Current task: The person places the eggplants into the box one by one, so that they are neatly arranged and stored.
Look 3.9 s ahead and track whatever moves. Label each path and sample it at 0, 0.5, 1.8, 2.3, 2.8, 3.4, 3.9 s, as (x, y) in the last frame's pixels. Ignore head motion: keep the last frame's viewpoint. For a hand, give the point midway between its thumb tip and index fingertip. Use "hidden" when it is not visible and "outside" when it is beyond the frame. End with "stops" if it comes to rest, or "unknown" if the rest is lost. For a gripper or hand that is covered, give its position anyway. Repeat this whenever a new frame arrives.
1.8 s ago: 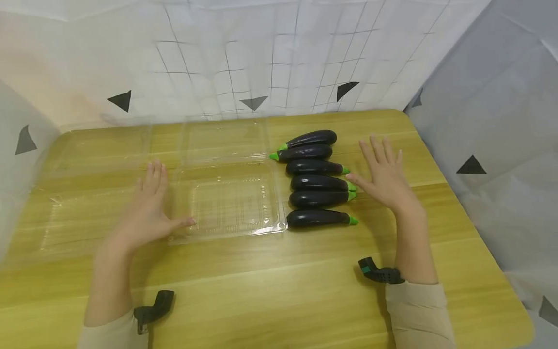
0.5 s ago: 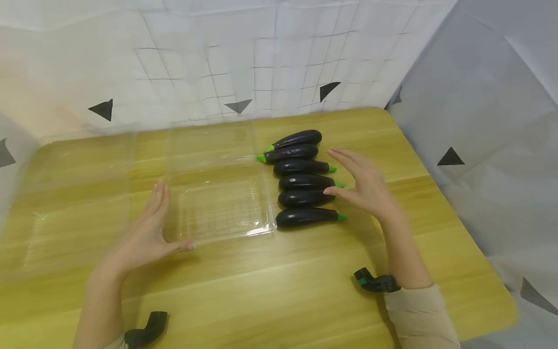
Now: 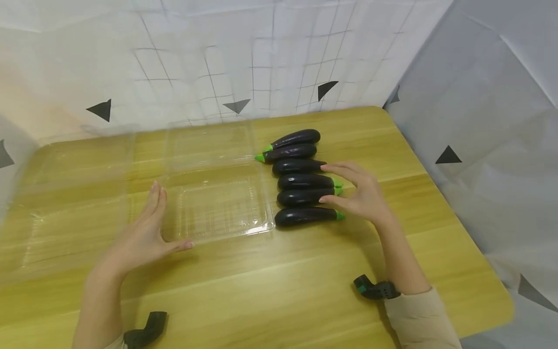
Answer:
dark purple eggplant: (307, 215) (307, 215) (307, 215) (314, 210) (316, 194) (302, 185) (277, 181)
right hand: (327, 187) (323, 200) (317, 217) (325, 210) (334, 196) (315, 187) (292, 183)

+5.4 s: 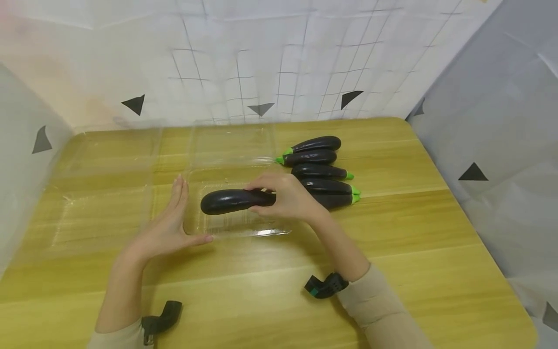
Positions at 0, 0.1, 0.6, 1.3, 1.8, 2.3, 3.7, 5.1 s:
dark purple eggplant: (238, 201) (236, 203) (233, 218) (235, 223) stops
right hand: (254, 200) (252, 202) (246, 219) (254, 207) (265, 200) (277, 199) (319, 199) (328, 201)

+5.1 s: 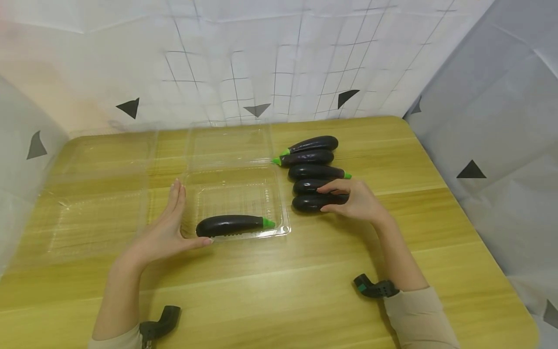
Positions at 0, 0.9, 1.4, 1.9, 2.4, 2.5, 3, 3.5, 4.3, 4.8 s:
dark purple eggplant: (321, 203) (322, 202) (323, 193) (319, 189) (310, 184) (307, 183) (289, 182) (268, 183) (243, 196) (232, 200)
right hand: (326, 201) (327, 205) (329, 197) (324, 192) (314, 186) (312, 186) (294, 185) (274, 185) (250, 197) (239, 203)

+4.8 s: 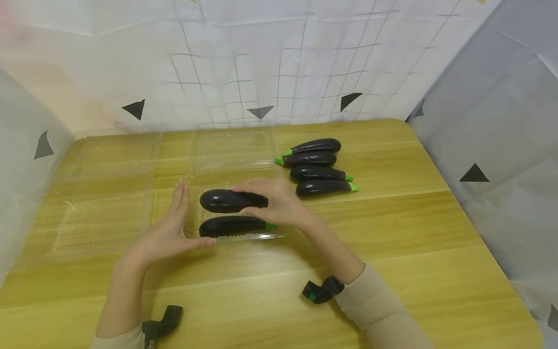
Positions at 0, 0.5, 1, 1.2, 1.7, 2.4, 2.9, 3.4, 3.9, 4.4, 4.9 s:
right hand: (241, 204) (238, 208) (242, 203) (244, 203) (258, 205) (301, 199) (323, 193) (327, 190) (328, 188) (329, 189) (326, 193)

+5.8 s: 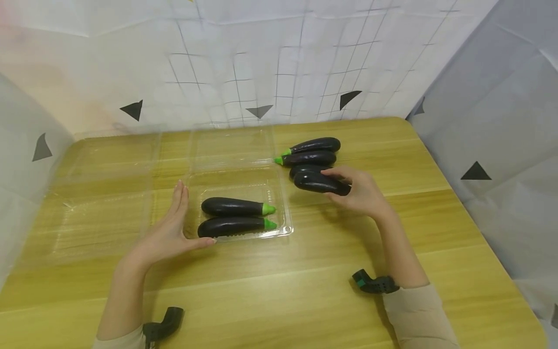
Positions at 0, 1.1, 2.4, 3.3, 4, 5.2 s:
dark purple eggplant: (323, 183) (297, 177) (246, 181) (235, 189) stops
right hand: (331, 186) (304, 180) (253, 182) (242, 188) (246, 187) (257, 179)

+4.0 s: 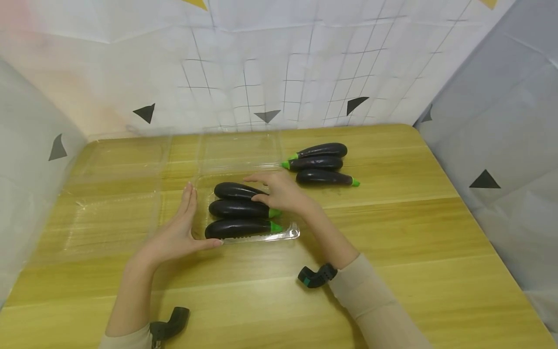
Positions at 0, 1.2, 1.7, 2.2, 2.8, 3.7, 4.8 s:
left hand: (214, 214) (211, 208) (210, 188) (208, 181) (204, 183) (205, 187) (204, 181)
right hand: (253, 190) (264, 182) (267, 183) (276, 170) (286, 153) (287, 155) (293, 158)

